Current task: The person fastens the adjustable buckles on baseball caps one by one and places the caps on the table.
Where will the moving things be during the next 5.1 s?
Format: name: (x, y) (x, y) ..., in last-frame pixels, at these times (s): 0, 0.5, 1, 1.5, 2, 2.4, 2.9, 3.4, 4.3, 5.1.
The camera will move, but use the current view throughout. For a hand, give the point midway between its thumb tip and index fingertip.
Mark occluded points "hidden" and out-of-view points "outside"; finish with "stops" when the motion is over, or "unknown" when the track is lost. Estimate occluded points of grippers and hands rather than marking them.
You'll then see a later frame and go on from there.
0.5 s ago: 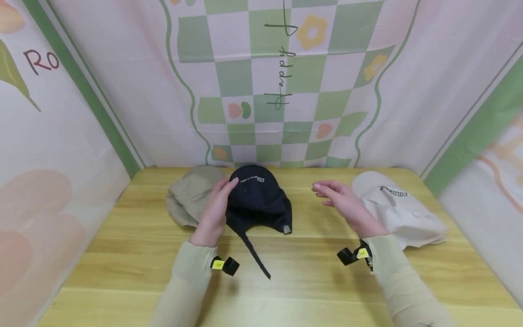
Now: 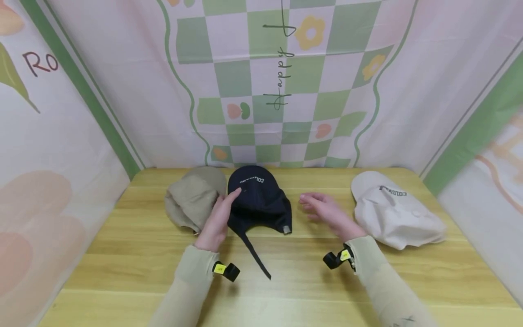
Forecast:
navy baseball cap: (259, 200) (260, 200) (264, 202) (267, 200) (269, 198) (270, 192) (274, 183) (281, 173) (282, 167) (280, 161)
left hand: (240, 191) (244, 190) (251, 193) (250, 198) (255, 203) (257, 196) (261, 194) (267, 189) (267, 184) (266, 181)
right hand: (312, 196) (306, 199) (303, 204) (305, 201) (305, 201) (310, 194) (317, 188) (328, 180) (324, 189) (316, 191)

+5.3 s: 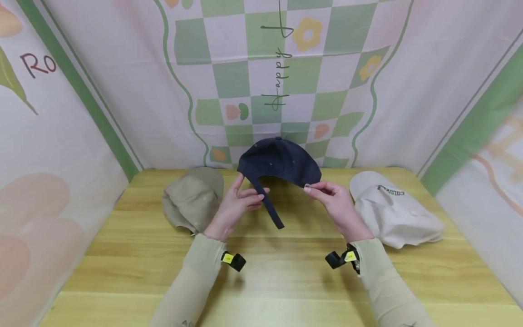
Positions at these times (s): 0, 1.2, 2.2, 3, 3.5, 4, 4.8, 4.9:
navy baseball cap: (279, 161) (275, 166) (271, 165) stops
left hand: (266, 180) (271, 182) (274, 191) (277, 192) (278, 192) (283, 191) (289, 191) (287, 193)
right hand: (317, 189) (310, 193) (309, 188) (304, 187) (303, 189) (301, 190) stops

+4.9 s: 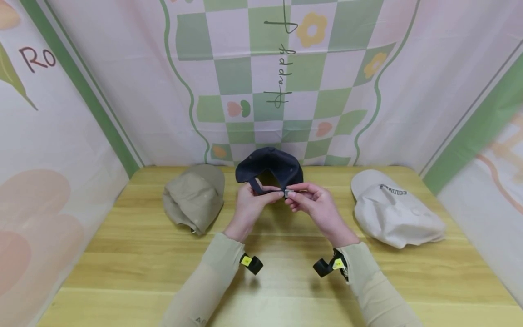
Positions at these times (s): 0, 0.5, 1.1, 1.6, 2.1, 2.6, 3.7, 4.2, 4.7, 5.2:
left hand: (289, 192) (283, 190) (285, 190) (287, 191) (288, 189) (268, 174) (266, 178) (272, 181) (275, 177) (278, 178)
right hand: (300, 191) (300, 190) (301, 189) (302, 192) (303, 192) (308, 189) (316, 190) (321, 188) (310, 189) (303, 190)

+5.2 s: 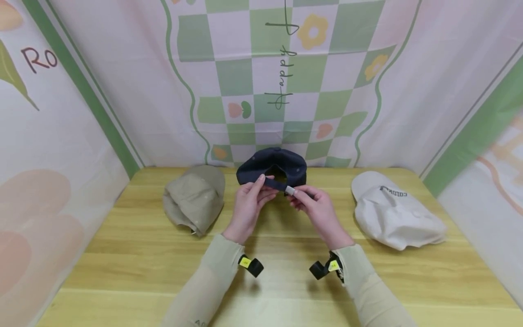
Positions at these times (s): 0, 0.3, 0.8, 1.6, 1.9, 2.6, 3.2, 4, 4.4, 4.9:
right hand: (303, 191) (306, 191) (312, 194) (313, 194) (315, 194) (304, 196) (288, 201) (296, 192) (299, 189) (304, 186)

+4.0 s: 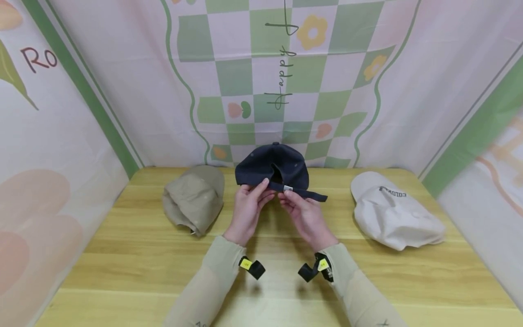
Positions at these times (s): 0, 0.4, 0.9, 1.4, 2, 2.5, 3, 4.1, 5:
navy baseball cap: (272, 165) (273, 166) (274, 166) (278, 168) (277, 174) (277, 181) (280, 179) (308, 182) (320, 195)
left hand: (279, 179) (279, 179) (279, 178) (259, 171) (259, 177) (256, 177) (259, 174) (286, 180) (300, 196)
right hand: (296, 192) (299, 189) (303, 186) (307, 189) (313, 189) (325, 181) (330, 182) (350, 179) (361, 194)

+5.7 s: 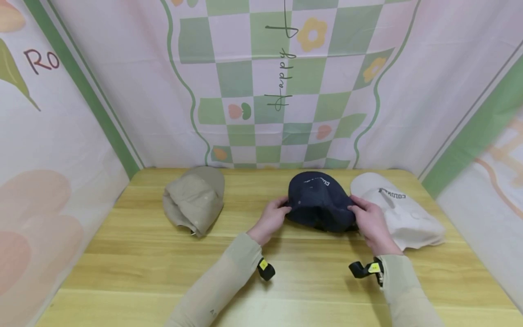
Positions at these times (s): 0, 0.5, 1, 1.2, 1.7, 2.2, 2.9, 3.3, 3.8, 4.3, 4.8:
left hand: (301, 202) (302, 201) (300, 199) (298, 197) (289, 187) (278, 180) (264, 167) (248, 161) (234, 160) (216, 158) (197, 154)
right hand: (360, 199) (359, 201) (357, 195) (356, 191) (352, 183) (347, 177) (335, 167) (325, 165) (309, 167) (291, 171) (276, 177)

